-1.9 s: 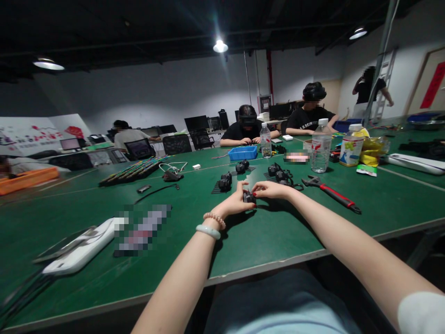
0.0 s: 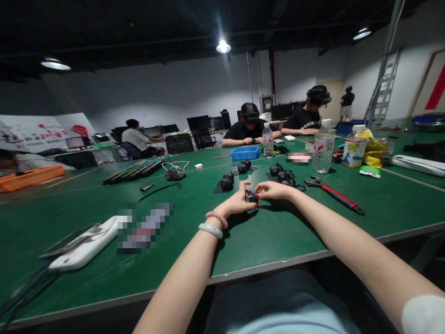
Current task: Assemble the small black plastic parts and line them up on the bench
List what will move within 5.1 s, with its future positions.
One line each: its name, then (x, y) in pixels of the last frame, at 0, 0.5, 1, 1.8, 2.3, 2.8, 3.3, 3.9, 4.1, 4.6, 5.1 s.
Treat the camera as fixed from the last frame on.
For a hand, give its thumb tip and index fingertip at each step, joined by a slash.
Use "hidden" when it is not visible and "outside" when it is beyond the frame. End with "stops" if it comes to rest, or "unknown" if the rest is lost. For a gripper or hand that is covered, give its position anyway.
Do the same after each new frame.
right hand: (257, 198)/(255, 195) (257, 196)/(256, 196) (257, 195)/(261, 199) (256, 189)/(257, 194) (260, 203)/(255, 191) (259, 202)/(254, 193) (258, 199)/(254, 195) (257, 198)/(255, 196) (257, 198)/(256, 196) (260, 204)/(254, 191) (259, 203)/(255, 193)

